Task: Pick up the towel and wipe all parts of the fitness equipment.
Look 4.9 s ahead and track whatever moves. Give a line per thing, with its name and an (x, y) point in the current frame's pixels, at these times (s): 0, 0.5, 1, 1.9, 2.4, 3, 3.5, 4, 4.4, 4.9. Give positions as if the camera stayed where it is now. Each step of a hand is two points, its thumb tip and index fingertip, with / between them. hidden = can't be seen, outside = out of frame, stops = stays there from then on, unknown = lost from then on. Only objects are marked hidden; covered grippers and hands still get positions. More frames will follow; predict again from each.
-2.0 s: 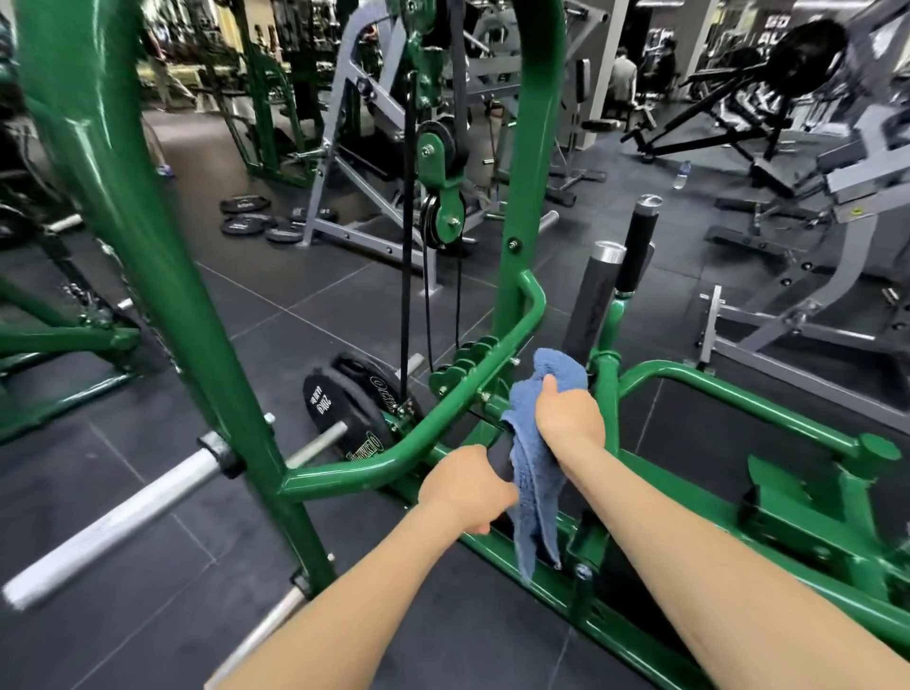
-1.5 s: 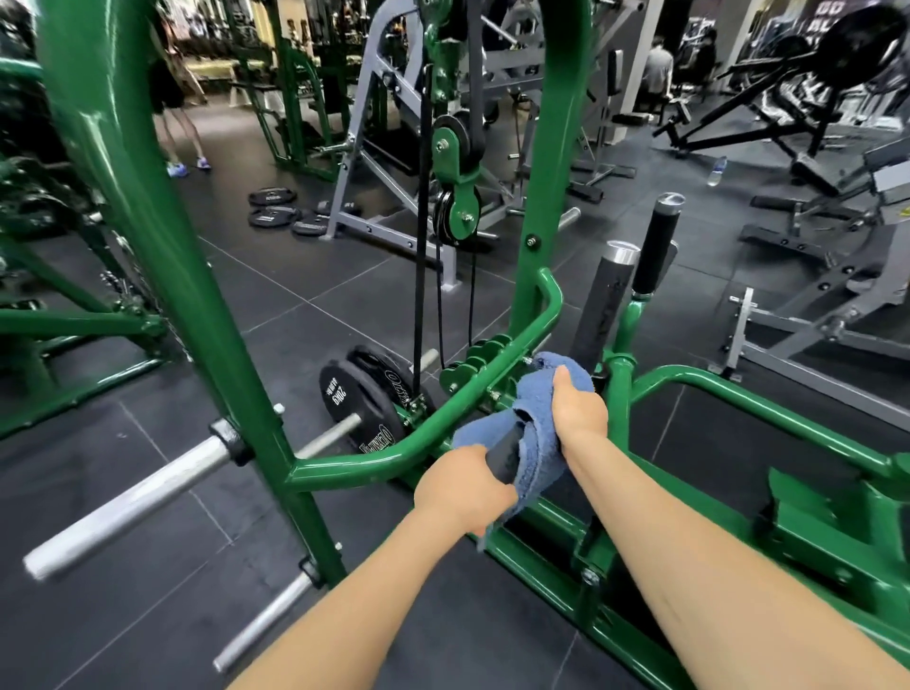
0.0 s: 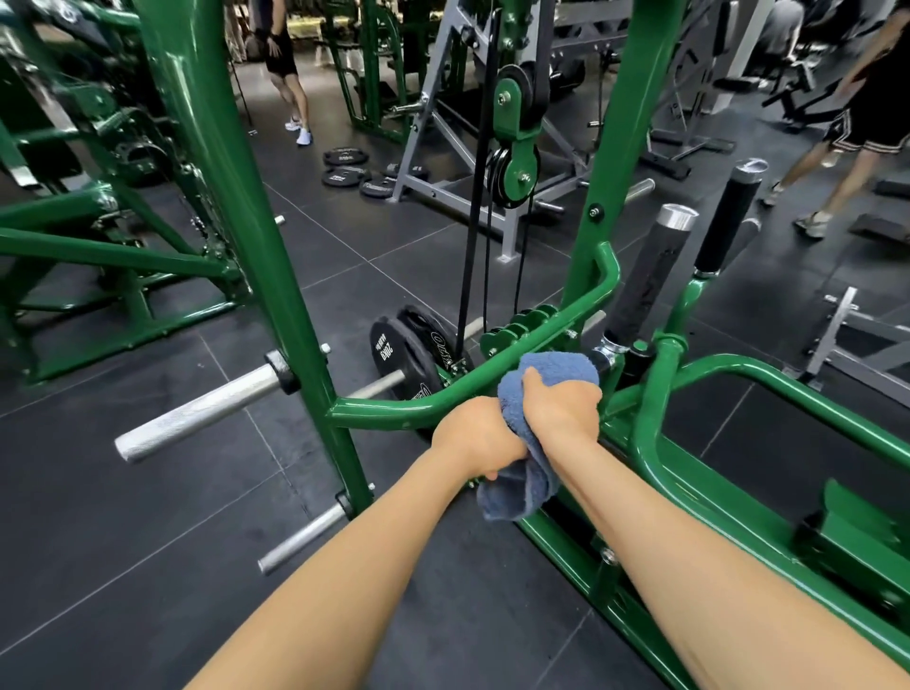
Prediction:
blue towel: (529, 427) (564, 384) (549, 403) (550, 401) (521, 444) (497, 484) (470, 453) (489, 449) (498, 485) (621, 443)
left hand: (516, 439)/(507, 454) (477, 420)/(485, 418) (465, 428)/(485, 447) (463, 428)/(482, 441) (475, 421)/(484, 448) (477, 426)/(458, 415) (490, 424)/(463, 437) (458, 401)/(459, 440) (459, 412)/(463, 433) (499, 372)/(493, 404)
right hand: (537, 370)/(579, 396) (564, 324)/(587, 346) (491, 379)/(516, 390) (497, 359)/(525, 380) (518, 392)/(502, 417) (504, 397)/(481, 436) (507, 395)/(486, 426) (461, 413)/(475, 439) (439, 449)/(486, 476) (613, 357)/(617, 351)

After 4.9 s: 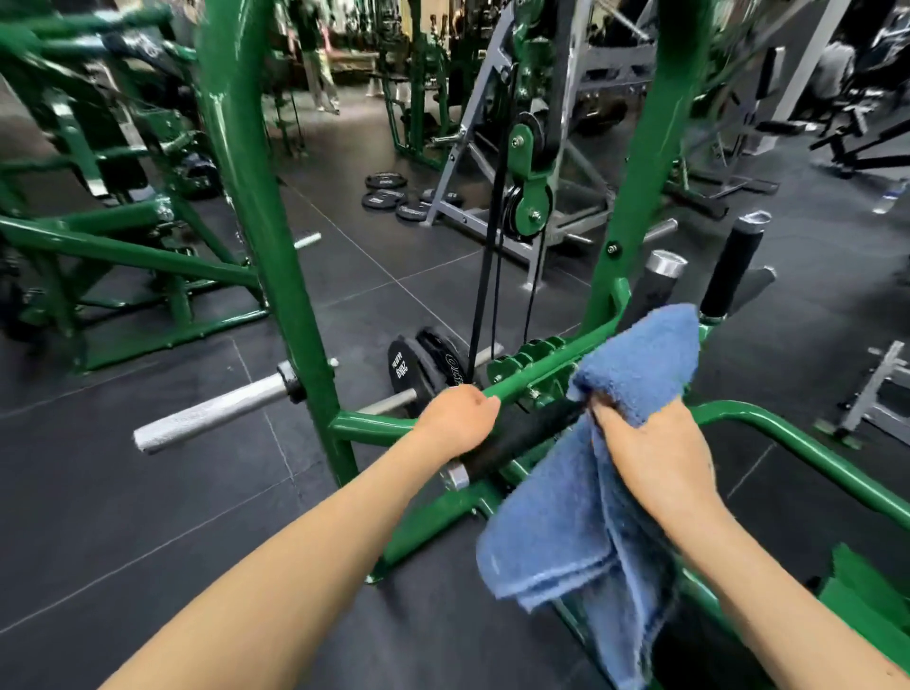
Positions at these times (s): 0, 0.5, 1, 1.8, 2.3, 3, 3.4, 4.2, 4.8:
blue towel: (597, 477) (582, 438) (662, 404) (662, 313) (668, 336) (647, 304) (640, 380) (655, 398) (520, 385)
left hand: (491, 397)/(481, 427) (508, 405)/(500, 412) (529, 392)/(509, 400) (615, 382)/(606, 385) (599, 394)/(591, 388) (588, 416)/(563, 409) (590, 418)/(569, 414) (599, 427)/(598, 402) (492, 319)/(509, 324)
right hand: (594, 392)/(600, 386) (529, 382)/(548, 399) (679, 379)/(676, 369) (659, 274)/(654, 280) (653, 323)/(643, 331) (627, 291)/(652, 277) (608, 383)/(606, 389) (637, 399)/(640, 407) (580, 320)/(586, 335)

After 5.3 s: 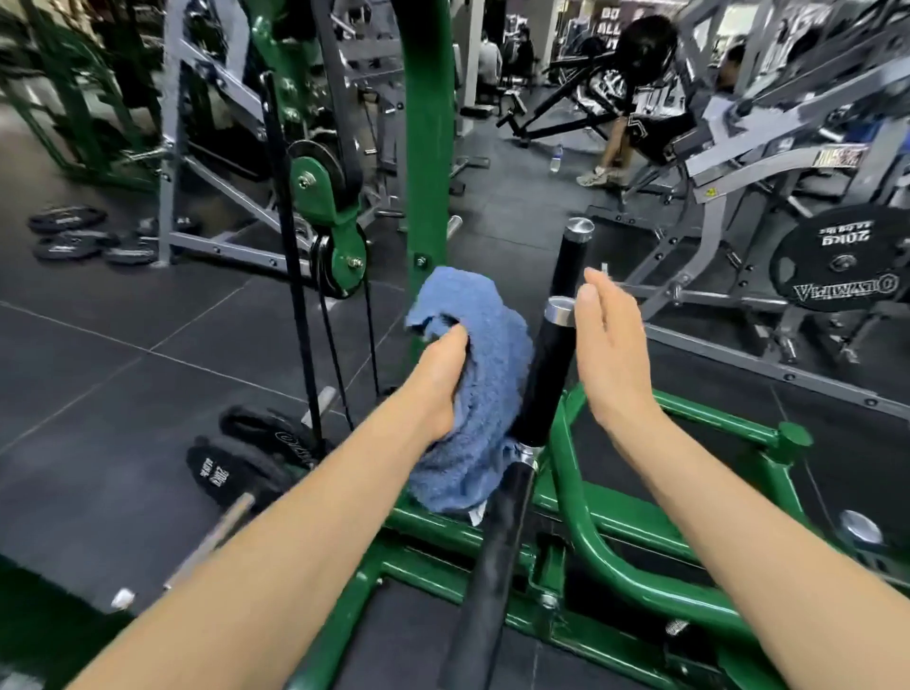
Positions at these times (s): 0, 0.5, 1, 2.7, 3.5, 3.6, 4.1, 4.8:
blue towel: (476, 384) (498, 432) (506, 418) (551, 333) (502, 506) (499, 537) (501, 487) (475, 639)
left hand: (483, 324)/(510, 339) (502, 404)/(513, 416) (509, 375)/(524, 391) (555, 288)/(560, 293) (516, 482)/(512, 515) (513, 519)/(505, 554) (533, 489)/(514, 499) (508, 607)/(490, 638)
right hand: (586, 290)/(580, 270) (569, 299)/(540, 299) (570, 300)/(543, 297) (544, 328)/(533, 330) (529, 343)/(553, 336) (532, 346)/(558, 338) (528, 342)/(546, 333) (535, 349)/(554, 330)

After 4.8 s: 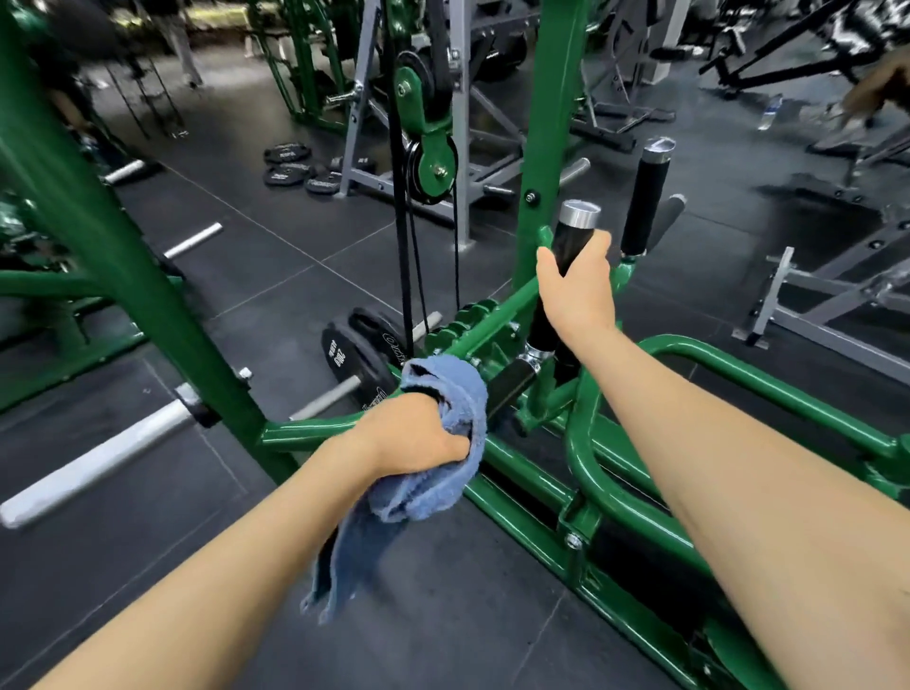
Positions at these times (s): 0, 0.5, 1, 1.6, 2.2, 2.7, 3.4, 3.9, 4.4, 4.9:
blue towel: (427, 448) (436, 416) (439, 431) (444, 446) (639, 444) (626, 417) (600, 392) (604, 389) (604, 397) (612, 391)
left hand: (462, 441)/(436, 450) (504, 391)/(491, 358) (437, 447)/(435, 410) (435, 467)/(435, 416) (614, 406)/(596, 390) (578, 441)/(550, 417) (525, 396)/(523, 381) (566, 408)/(545, 383) (557, 410)/(549, 419) (561, 413)/(549, 421)
right hand: (548, 246)/(580, 237) (545, 246)/(574, 234) (546, 247)/(574, 236) (548, 251)/(582, 236) (625, 385)/(603, 410) (595, 362)/(595, 347) (554, 380)/(543, 339) (553, 382)/(547, 342) (550, 391)/(568, 386) (554, 386)/(567, 390)

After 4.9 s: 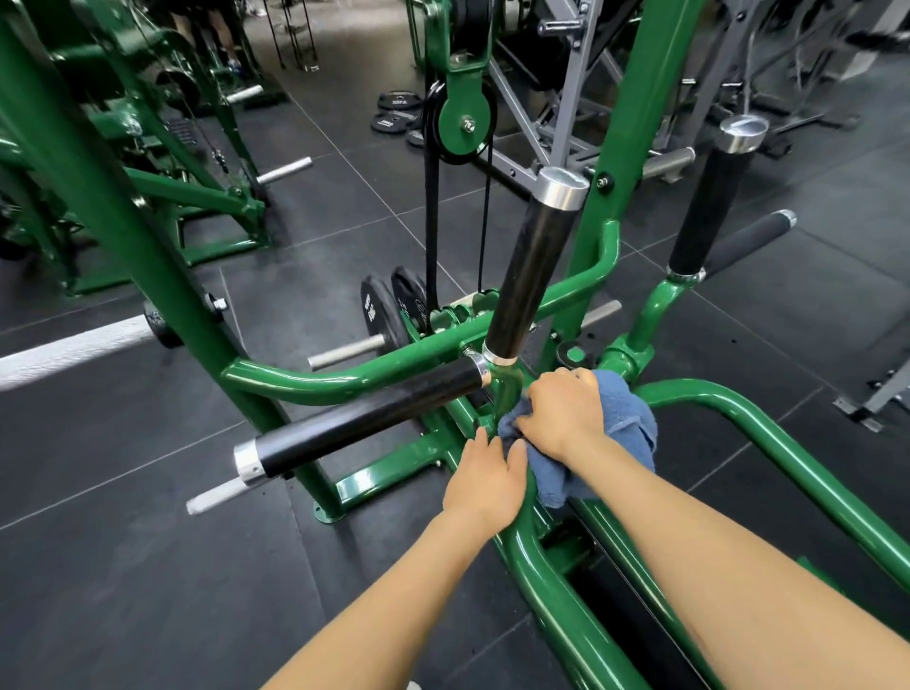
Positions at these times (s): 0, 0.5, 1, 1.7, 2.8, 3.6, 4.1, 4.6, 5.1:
blue towel: (590, 434) (583, 381) (600, 392) (599, 388) (615, 382) (587, 411) (582, 439) (576, 445) (531, 496)
left hand: (519, 441)/(513, 444) (578, 421)/(556, 378) (597, 421)/(548, 371) (600, 412)/(554, 375) (616, 408)/(594, 368) (569, 439)/(548, 401) (510, 437)/(511, 428) (496, 449)/(486, 421) (473, 411)/(502, 434)
right hand: (524, 406)/(535, 417) (557, 373)/(583, 349) (569, 361)/(582, 349) (548, 356)/(576, 342) (654, 272)/(641, 289) (558, 371)/(555, 343) (537, 374)/(541, 362) (535, 409)/(545, 423) (489, 409)/(499, 424)

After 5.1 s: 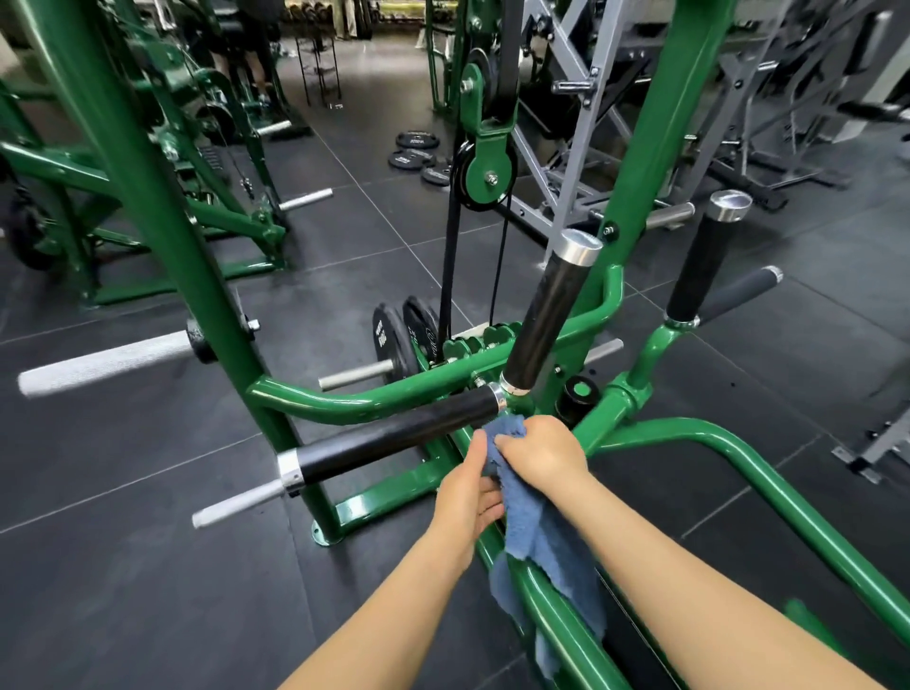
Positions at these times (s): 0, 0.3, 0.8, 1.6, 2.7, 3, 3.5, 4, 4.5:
blue towel: (537, 519) (518, 509) (525, 513) (507, 510) (504, 542) (613, 485) (604, 445) (593, 453) (593, 469)
left hand: (487, 436)/(512, 460) (477, 457)/(487, 451) (468, 444)/(460, 468) (501, 455)/(505, 431) (494, 457)/(486, 492) (591, 397)/(595, 419) (570, 485)/(556, 435) (568, 475)/(550, 420) (565, 479)/(551, 470)
right hand: (501, 435)/(509, 450) (483, 423)/(492, 449) (518, 488)/(555, 487) (549, 451)/(548, 432) (548, 464)/(564, 510) (646, 423)/(597, 445) (572, 452)/(592, 424) (576, 451)/(583, 424) (565, 459)/(568, 444)

